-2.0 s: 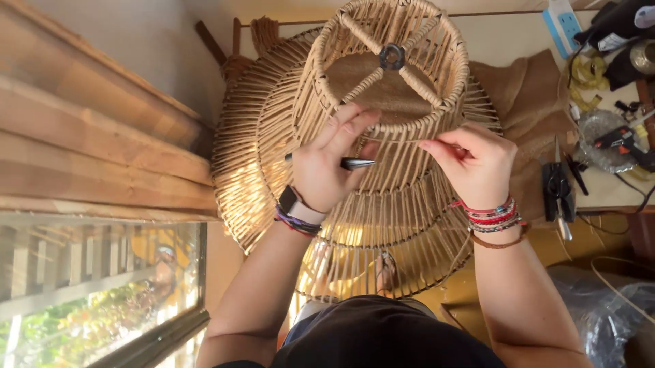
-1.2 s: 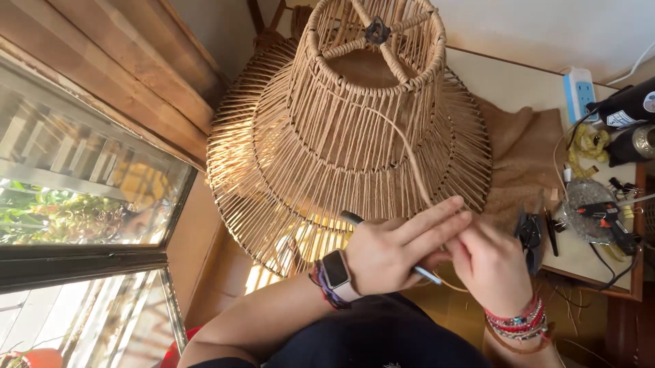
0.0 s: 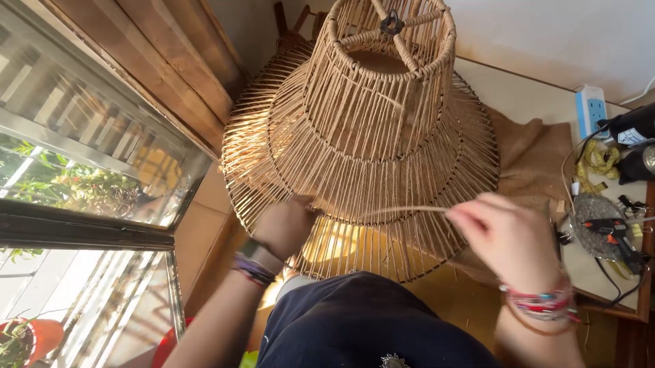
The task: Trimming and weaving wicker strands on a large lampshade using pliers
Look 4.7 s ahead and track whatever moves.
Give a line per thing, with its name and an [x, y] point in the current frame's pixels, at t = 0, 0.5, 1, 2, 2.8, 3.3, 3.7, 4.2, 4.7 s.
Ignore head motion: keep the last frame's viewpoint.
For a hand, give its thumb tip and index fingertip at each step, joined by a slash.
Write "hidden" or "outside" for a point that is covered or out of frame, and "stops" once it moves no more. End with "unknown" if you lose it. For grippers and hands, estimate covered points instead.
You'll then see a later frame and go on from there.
yellow and black needle-nose pliers: [352, 224] [375, 242] [376, 238] [306, 196] [355, 222] [408, 180] [396, 162] [407, 162] [404, 158]
long wicker strand: [394, 210] [399, 228] [393, 231] [384, 190] [380, 149] [363, 124] stops
left hand: [317, 213]/[311, 209] [393, 236]/[391, 214] [398, 238]/[382, 237] [321, 199]/[318, 197] [355, 169]/[370, 177] [346, 137]/[349, 133] [345, 129]/[349, 128] stops
right hand: [452, 214]/[455, 213] [412, 229]/[413, 229] [401, 229]/[405, 227] [439, 197]/[440, 193] [348, 241]/[350, 232] [412, 208]/[397, 203] [400, 189]/[385, 177] [412, 187]/[405, 174] [418, 187]/[401, 174]

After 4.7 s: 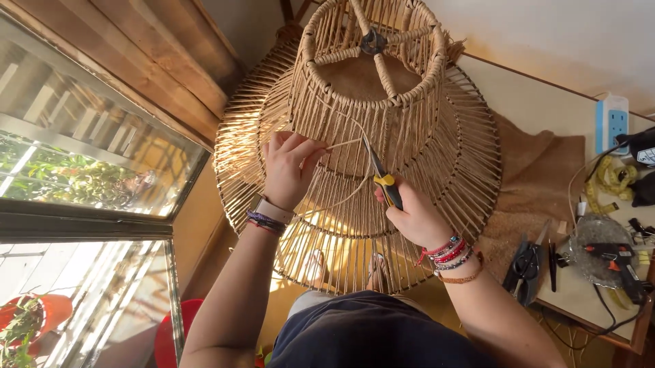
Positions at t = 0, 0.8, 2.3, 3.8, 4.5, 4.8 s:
large wicker lampshade: [360, 143] [360, 143] [365, 138] [359, 137] [377, 130] [386, 124]
yellow and black needle-nose pliers: [385, 181] [415, 189] [439, 163] [446, 164] [471, 160] [499, 156]
long wicker strand: [343, 144] [365, 153] [348, 147] [433, 147] stops
left hand: [325, 150]/[324, 150] [365, 162]/[362, 165] [411, 153]/[392, 148] [371, 127]/[377, 105] [453, 81]/[441, 74] [476, 66]/[462, 64]
right hand: [396, 214]/[380, 198] [424, 216]/[407, 188] [458, 184]/[447, 164] [463, 182]/[450, 169] [478, 182]/[463, 168] [502, 178]/[488, 166]

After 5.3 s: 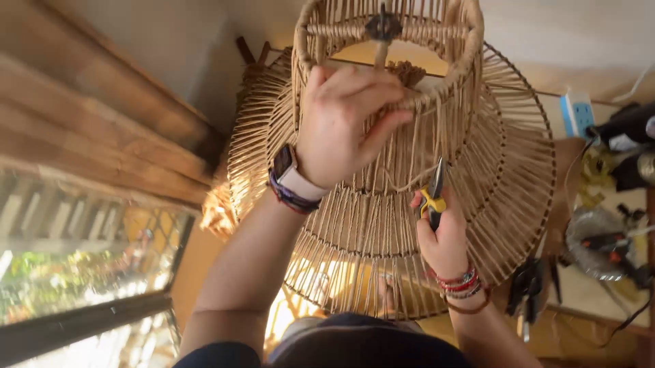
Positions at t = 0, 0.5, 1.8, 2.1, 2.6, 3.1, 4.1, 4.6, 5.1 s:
large wicker lampshade: [387, 153] [355, 186] [363, 186] stops
yellow and black needle-nose pliers: [433, 201] [351, 246] [404, 291] [377, 261] [377, 250] [415, 263] [426, 241] [446, 233] [418, 282]
long wicker strand: [407, 186] [407, 186] [407, 186] [334, 207] [336, 208] [351, 219] [386, 214] [406, 217] [417, 213]
left hand: [415, 110]/[409, 96] [338, 184]/[343, 175] [357, 254]/[365, 239] [343, 229]/[341, 232] [346, 226]/[345, 228] [369, 237]/[368, 239] [392, 226]/[390, 229] [394, 226]/[388, 226] [421, 272]/[425, 269]
right hand: [427, 214]/[417, 197] [341, 257]/[336, 243] [410, 307]/[414, 287] [381, 293]/[369, 277] [388, 279]/[372, 271] [428, 286]/[410, 270] [440, 263]/[419, 243] [456, 247]/[445, 230] [410, 295]/[406, 255]

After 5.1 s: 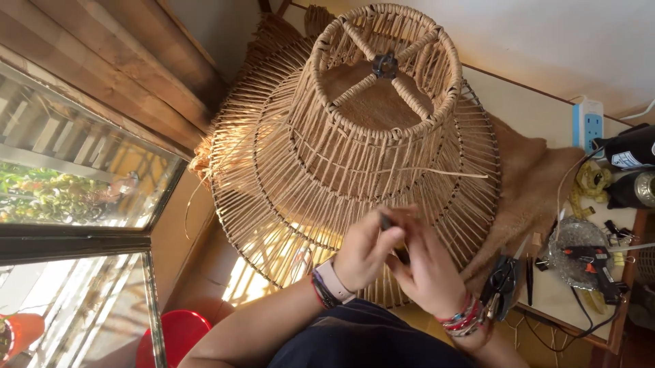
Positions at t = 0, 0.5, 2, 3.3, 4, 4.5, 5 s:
large wicker lampshade: [358, 153] [357, 158] [338, 143] [347, 149] stops
yellow and black needle-nose pliers: [396, 239] [315, 194] [322, 216] [312, 207] stops
long wicker strand: [409, 170] [427, 172] [429, 152] [430, 164] [441, 169] [391, 172] [418, 179]
left hand: [402, 229]/[406, 228] [331, 194]/[337, 184] [322, 210]/[343, 192] [320, 198]/[330, 195] [325, 199]/[332, 195] [326, 202]/[332, 192] [318, 204]/[323, 197]
right hand: [386, 254]/[390, 212] [498, 186]/[491, 186] [438, 174]/[482, 162] [505, 177]/[502, 171] [521, 177]/[502, 185] [403, 172]/[404, 179] [443, 175]/[437, 198]

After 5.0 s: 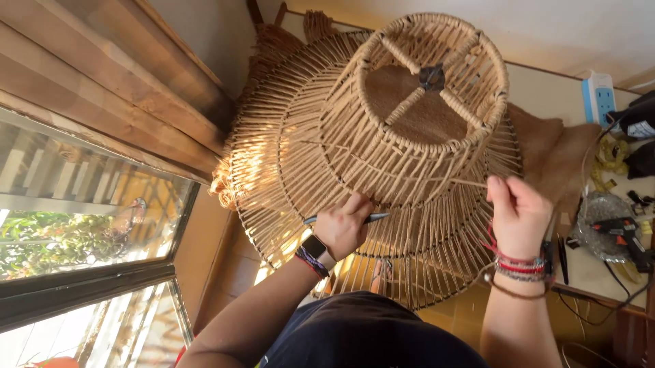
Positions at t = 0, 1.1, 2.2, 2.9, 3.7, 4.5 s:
yellow and black needle-nose pliers: [358, 218] [331, 146] [342, 212] [348, 210] [359, 170] [327, 167]
long wicker strand: [466, 183] [403, 166] [474, 179] [446, 178] [447, 182] [440, 181]
left hand: [364, 219]/[368, 211] [369, 141]/[355, 130] [366, 209]/[369, 200] [368, 209]/[369, 203] [380, 165]/[386, 163] [336, 155]/[343, 148]
right hand: [491, 177]/[487, 200] [450, 176]/[452, 193] [506, 184]/[505, 183] [464, 190]/[473, 178] [458, 183]/[467, 186] [447, 194]/[459, 184]

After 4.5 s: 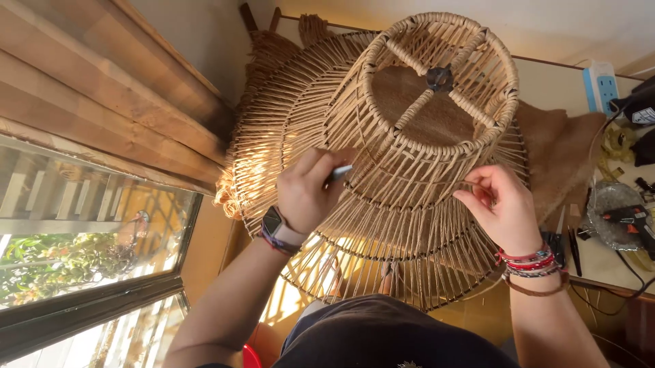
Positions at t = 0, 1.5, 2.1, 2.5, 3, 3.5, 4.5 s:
large wicker lampshade: [387, 162] [377, 152] [370, 152] [372, 154] [372, 158] [380, 159] [412, 175]
yellow and black needle-nose pliers: [336, 174] [334, 197] [346, 217] [374, 216] [375, 214] [419, 237] [406, 240]
long wicker strand: [450, 182] [441, 182] [446, 182] [455, 177] [455, 174] [459, 167] [449, 158]
left hand: [344, 161]/[351, 154] [350, 181]/[360, 139] [356, 197]/[367, 163] [382, 202]/[380, 150] [381, 198]/[383, 154] [426, 220]/[414, 173] [410, 227]/[407, 183]
right hand: [458, 194]/[469, 184] [459, 182]/[474, 200] [463, 179]/[470, 186] [473, 179]/[475, 179] [479, 170]/[484, 180] [470, 164]/[492, 177] [469, 150]/[489, 169]

